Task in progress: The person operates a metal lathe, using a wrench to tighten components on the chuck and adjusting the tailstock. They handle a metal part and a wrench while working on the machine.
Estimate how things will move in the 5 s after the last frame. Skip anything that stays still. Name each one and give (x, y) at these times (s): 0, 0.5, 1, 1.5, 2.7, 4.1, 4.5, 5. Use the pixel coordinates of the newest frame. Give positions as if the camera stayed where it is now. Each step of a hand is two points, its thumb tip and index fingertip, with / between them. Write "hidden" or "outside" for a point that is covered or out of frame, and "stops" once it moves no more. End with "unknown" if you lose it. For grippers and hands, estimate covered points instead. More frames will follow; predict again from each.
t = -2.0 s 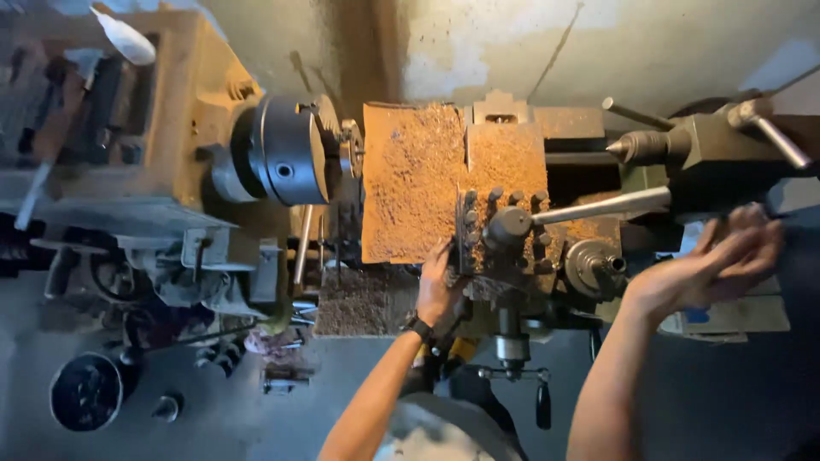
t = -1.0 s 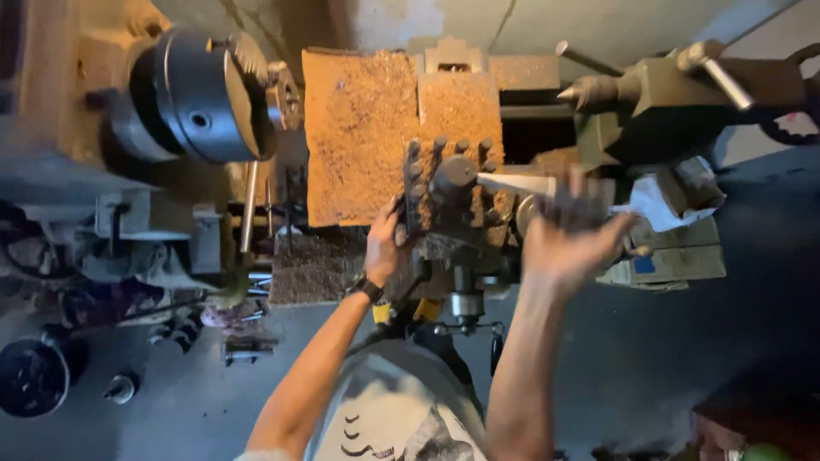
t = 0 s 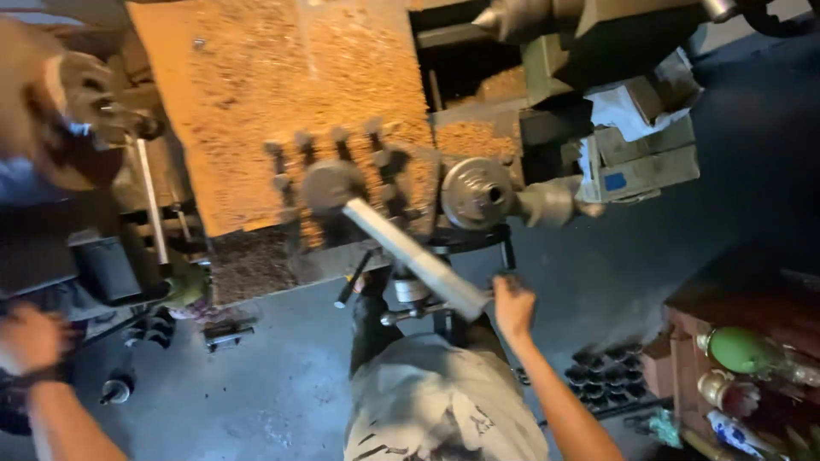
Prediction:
ball crank with black handle: (418, 311) (418, 311) (432, 304) (411, 334) (404, 337) (385, 350) (421, 331) (410, 332)
dark carriage handwheel: (471, 239) (471, 271) (465, 269) (481, 255) (465, 265) (473, 265) (449, 263) (472, 260)
small black switch lever: outside (46, 296) (108, 269) stops
left hand: (71, 307)/(78, 324) (465, 358)/(453, 348) (428, 345)/(423, 348) (403, 356)/(394, 357) (387, 362)/(379, 365) (406, 354)/(401, 356) (418, 341)/(380, 339) (410, 344)/(377, 335)
right hand: (496, 279)/(495, 280) (468, 295)/(467, 296) (457, 291)/(452, 290) (459, 296)/(447, 293) (456, 281)/(463, 271) (480, 262)/(465, 258) (452, 253)/(453, 239) (457, 235)/(447, 232)

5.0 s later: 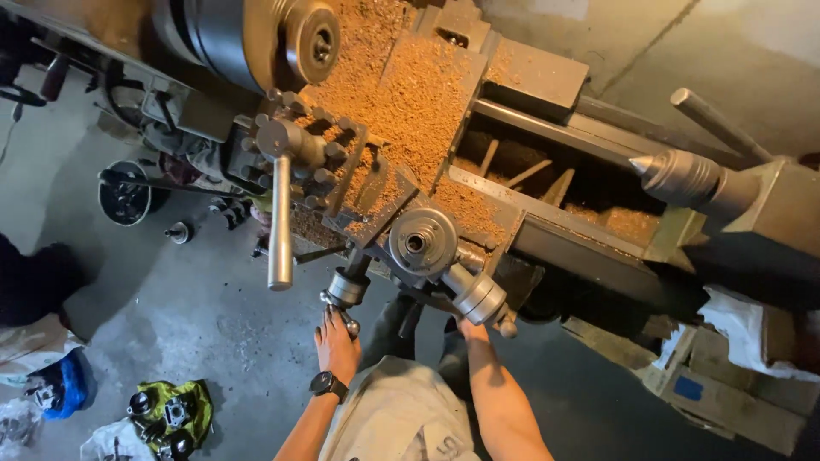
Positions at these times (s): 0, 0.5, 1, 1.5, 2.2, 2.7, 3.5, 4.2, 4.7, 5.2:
ball crank with black handle: (340, 312) (326, 306) (329, 326) (329, 326) (329, 326) (329, 326) (329, 326) (327, 318) stops
dark carriage handwheel: (436, 301) (421, 289) (424, 284) (422, 284) (423, 296) (423, 293) (419, 298) (419, 293) stops
left hand: (353, 333)/(332, 305) (358, 325)/(336, 301) (431, 278)/(408, 274) (412, 273)/(400, 274) (395, 271)/(395, 270) (419, 290)/(390, 280) (409, 303)/(401, 289) (333, 320)/(330, 315) (398, 299)/(403, 289) (431, 302)/(425, 291)
right hand: (463, 284)/(458, 277) (451, 303)/(458, 295) (443, 305)/(449, 296) (444, 291)/(453, 279) (452, 311)/(468, 294) (424, 312)/(444, 301) (434, 306)/(442, 291) (425, 290)/(444, 290) (452, 296)/(452, 300) (452, 289)/(449, 290)

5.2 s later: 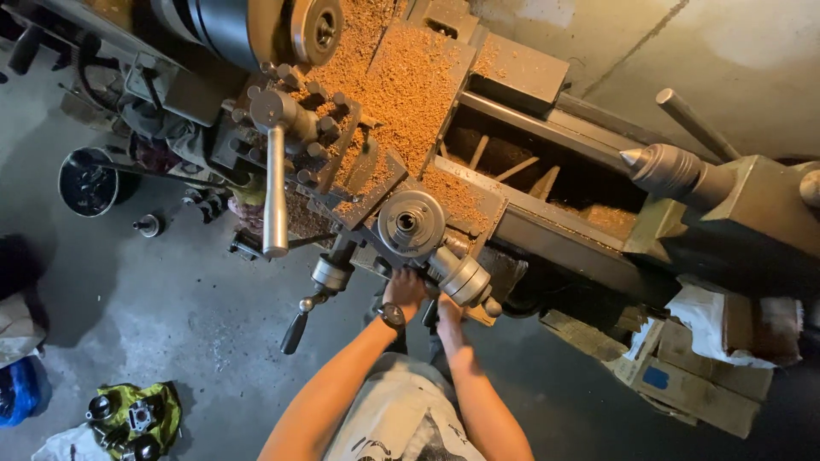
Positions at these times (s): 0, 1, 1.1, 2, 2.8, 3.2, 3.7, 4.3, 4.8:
left hand: (424, 291)/(418, 280) (429, 294)/(425, 286) (435, 301)/(429, 287) (435, 298)/(429, 287) (341, 300)/(319, 277) (333, 308)/(323, 271) (419, 274)/(384, 266) (412, 272)/(387, 263) (391, 271)/(390, 266)
right hand: (442, 281)/(438, 283) (439, 287)/(437, 290) (439, 287)/(436, 291) (455, 292)/(452, 293) (449, 293)/(449, 289) (436, 301)/(448, 279) (422, 294)/(430, 288) (425, 288)/(425, 283) (441, 299)/(447, 283)

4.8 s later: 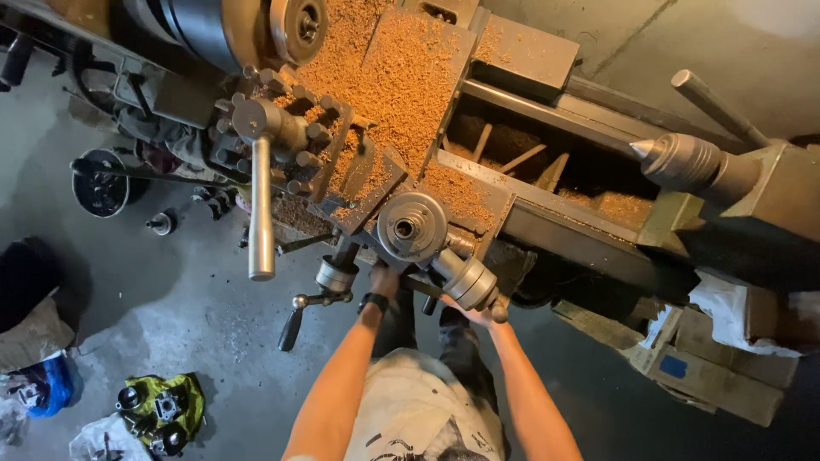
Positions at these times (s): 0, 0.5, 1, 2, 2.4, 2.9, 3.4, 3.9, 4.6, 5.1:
left hand: (397, 266)/(395, 261) (419, 274)/(382, 267) (395, 261)/(395, 261) (347, 295)/(321, 278) (406, 284)/(404, 270) (427, 288)/(421, 272) (393, 290)/(401, 287) (429, 294)/(424, 282) (418, 295)/(411, 284) (438, 298)/(431, 278)
right hand: (446, 294)/(452, 277) (423, 295)/(429, 284) (468, 277)/(450, 279) (442, 275)/(450, 276) (455, 276)/(459, 270) (448, 279)/(452, 271) (448, 283)/(442, 284) (450, 283)/(450, 281) (462, 285)/(460, 284) (441, 274)/(437, 271)

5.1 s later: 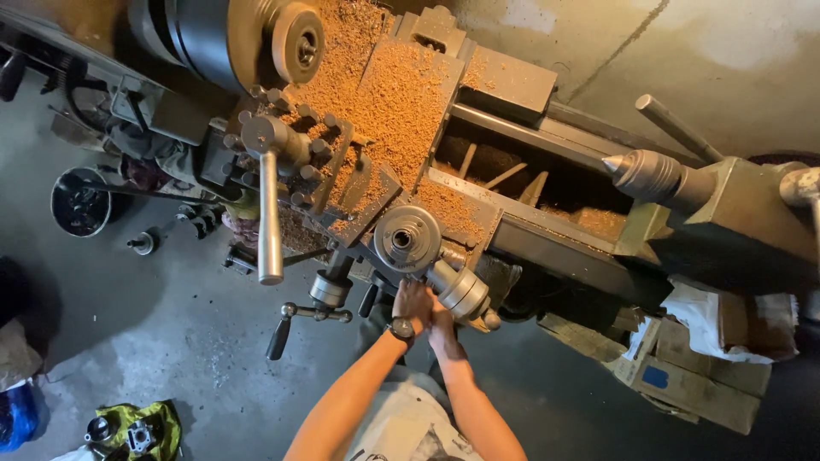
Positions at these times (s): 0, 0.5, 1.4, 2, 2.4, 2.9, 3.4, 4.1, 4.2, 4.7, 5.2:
dark carriage handwheel: (406, 288) (410, 306) (406, 292) (406, 299) (407, 296) (407, 302) (403, 298) (401, 296) (400, 296) (396, 298) (402, 302)
left hand: (433, 315)/(426, 295) (344, 318)/(320, 297) (413, 306)/(385, 288) (388, 284)/(387, 286) (424, 297)/(381, 287) (393, 285)/(390, 278) (393, 295)/(377, 285) (334, 312)/(306, 297) (332, 311)/(307, 294) (384, 309)/(381, 290) (401, 307)/(397, 294)
right hand: (434, 292)/(429, 289) (448, 302)/(442, 301) (420, 302)/(425, 293) (463, 295)/(449, 286) (416, 309)/(420, 308) (423, 313)/(428, 304) (409, 310)/(421, 295) (358, 302)/(389, 287) (365, 292)/(396, 283) (431, 291)/(440, 287) (438, 299)/(443, 295)

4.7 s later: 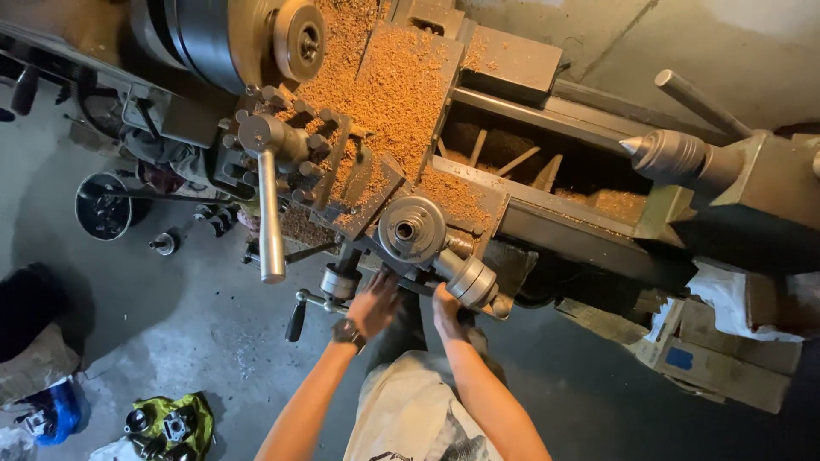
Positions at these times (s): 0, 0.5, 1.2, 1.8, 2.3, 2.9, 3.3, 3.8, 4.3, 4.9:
dark carriage handwheel: (410, 284) (416, 289) (420, 295) (419, 285) (423, 298) (423, 287) (418, 291) (413, 292) (418, 284) (418, 293)
left hand: (398, 297)/(394, 278) (415, 294)/(411, 281) (407, 296)/(408, 291) (434, 300)/(432, 288) (413, 301)/(406, 289) (437, 307)/(436, 292) (369, 322)/(311, 302) (356, 323)/(317, 304) (428, 286)/(396, 280) (400, 276)/(392, 276)
right hand: (444, 277)/(453, 272) (452, 283)/(457, 280) (454, 288)/(448, 286) (456, 287)/(454, 288) (461, 289)/(451, 288) (457, 288)/(453, 296) (449, 296)/(448, 299) (444, 305)/(455, 283) (424, 298)/(432, 300) (449, 299)/(445, 285)

